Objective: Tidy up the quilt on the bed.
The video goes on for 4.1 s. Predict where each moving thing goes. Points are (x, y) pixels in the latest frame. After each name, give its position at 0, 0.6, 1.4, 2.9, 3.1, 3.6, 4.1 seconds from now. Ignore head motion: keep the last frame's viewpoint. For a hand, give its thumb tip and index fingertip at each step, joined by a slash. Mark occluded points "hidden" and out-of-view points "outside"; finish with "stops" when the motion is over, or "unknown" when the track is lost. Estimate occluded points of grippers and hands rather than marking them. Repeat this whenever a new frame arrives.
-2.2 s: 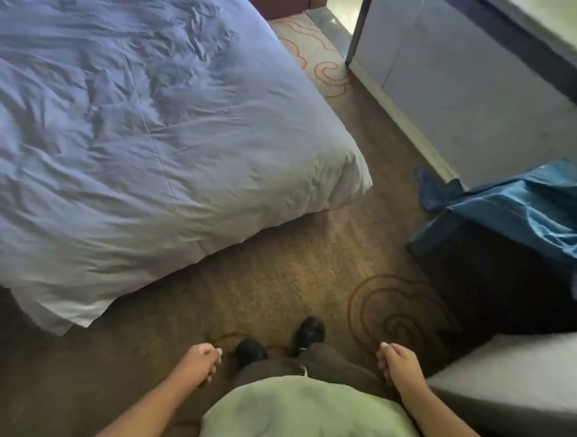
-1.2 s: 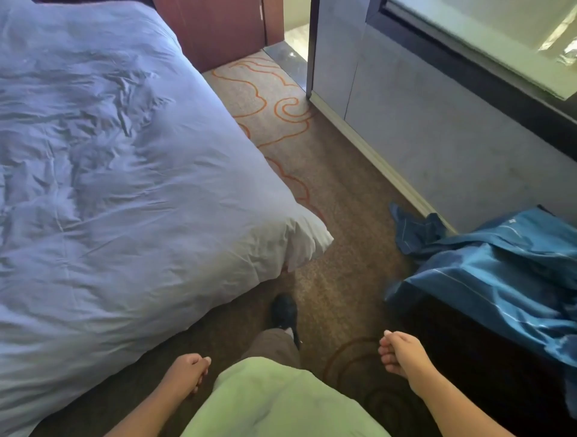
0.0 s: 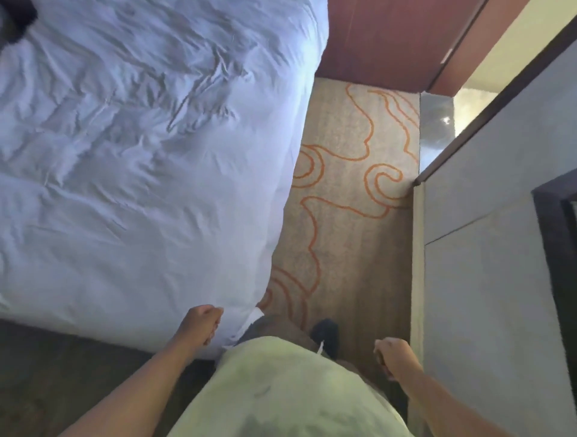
white quilt: (144, 135) (144, 135) (144, 135) (170, 285) (175, 298) (177, 311) (185, 273)
left hand: (219, 313)/(214, 325) (242, 322)/(248, 324) (381, 298)/(388, 288) (259, 342)/(262, 339) (262, 354)/(261, 347) (271, 364)/(264, 357) (280, 347)/(283, 341)
right hand: (378, 348)/(376, 362) (341, 223)/(341, 228) (316, 185)/(323, 184) (229, 310)/(205, 322) (226, 310)/(204, 322) (225, 310)/(204, 322) (238, 312)/(217, 317)

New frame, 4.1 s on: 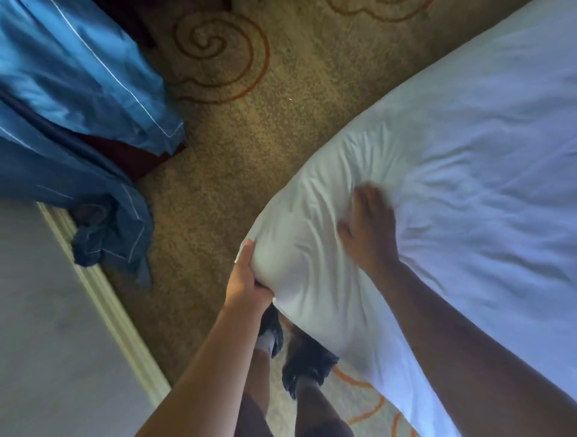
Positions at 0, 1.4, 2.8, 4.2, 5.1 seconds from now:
white quilt: (469, 198) (559, 270) hidden outside outside
left hand: (259, 237)/(263, 244) (280, 226)/(281, 228) unknown
right hand: (343, 223)/(358, 194) (412, 363)/(374, 348) unknown

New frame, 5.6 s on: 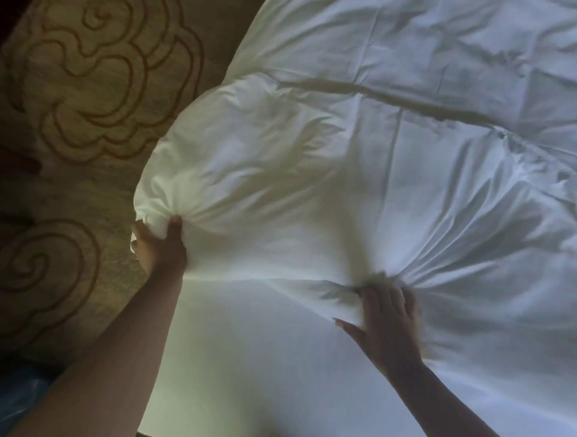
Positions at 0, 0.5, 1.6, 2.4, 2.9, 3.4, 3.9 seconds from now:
white quilt: (397, 144) (405, 141) outside outside outside outside outside
left hand: (180, 215)/(151, 222) (130, 178)/(112, 181) outside/(536, 313) outside outside outside outside
right hand: (339, 319)/(363, 298) (341, 337)/(353, 320) outside outside outside outside outside

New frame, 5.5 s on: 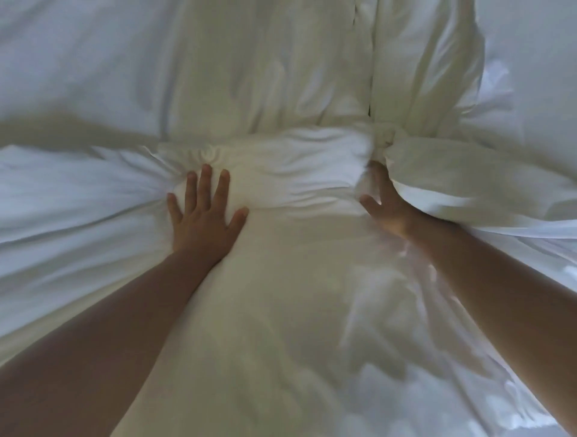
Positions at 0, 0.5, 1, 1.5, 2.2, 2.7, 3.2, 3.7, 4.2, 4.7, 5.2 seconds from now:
white quilt: (243, 180) (248, 166) (239, 171) (147, 167) (61, 170) (75, 166) (89, 138) (78, 147) (47, 151) (32, 152) (35, 157)
left hand: (242, 210)/(223, 173) (293, 276)/(276, 235) (285, 269)/(270, 231) (212, 337)/(230, 298) outside outside outside outside outside outside outside
right hand: (345, 187)/(366, 177) (456, 160)/(491, 107) (450, 158)/(482, 111) (292, 311)/(320, 284) outside outside outside outside outside outside outside

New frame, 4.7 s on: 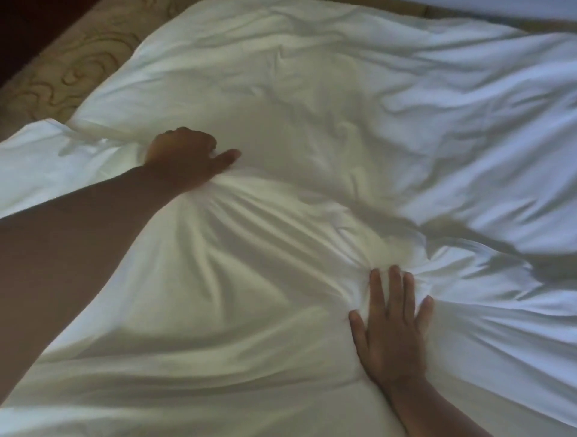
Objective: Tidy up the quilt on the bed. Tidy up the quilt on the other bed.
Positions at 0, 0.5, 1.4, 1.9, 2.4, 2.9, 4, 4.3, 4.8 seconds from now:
white quilt: (352, 207) (349, 211) (378, 214) (244, 172) stops
left hand: (238, 151)/(203, 164) (231, 200)/(217, 176) (194, 419)/(175, 362) outside unknown
right hand: (356, 313)/(378, 278) (359, 310)/(379, 273) outside outside unknown

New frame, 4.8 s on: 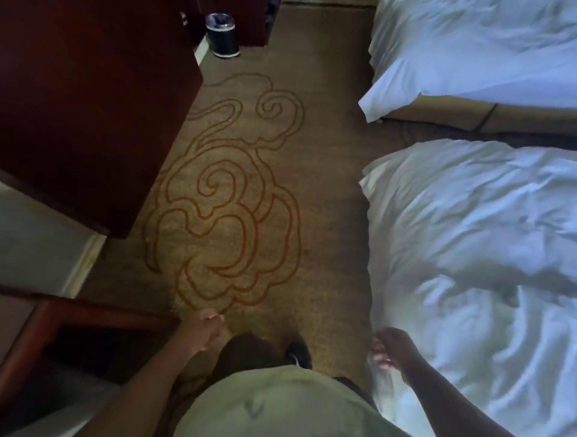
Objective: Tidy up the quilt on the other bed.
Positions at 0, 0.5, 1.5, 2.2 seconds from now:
left hand: (220, 319)/(221, 324) (238, 167)/(239, 168) (400, 43)/(395, 44) (500, 41)/(496, 41)
right hand: (379, 340)/(374, 344) (369, 189)/(366, 187) (461, 100)/(458, 96) (433, 94)/(434, 87)

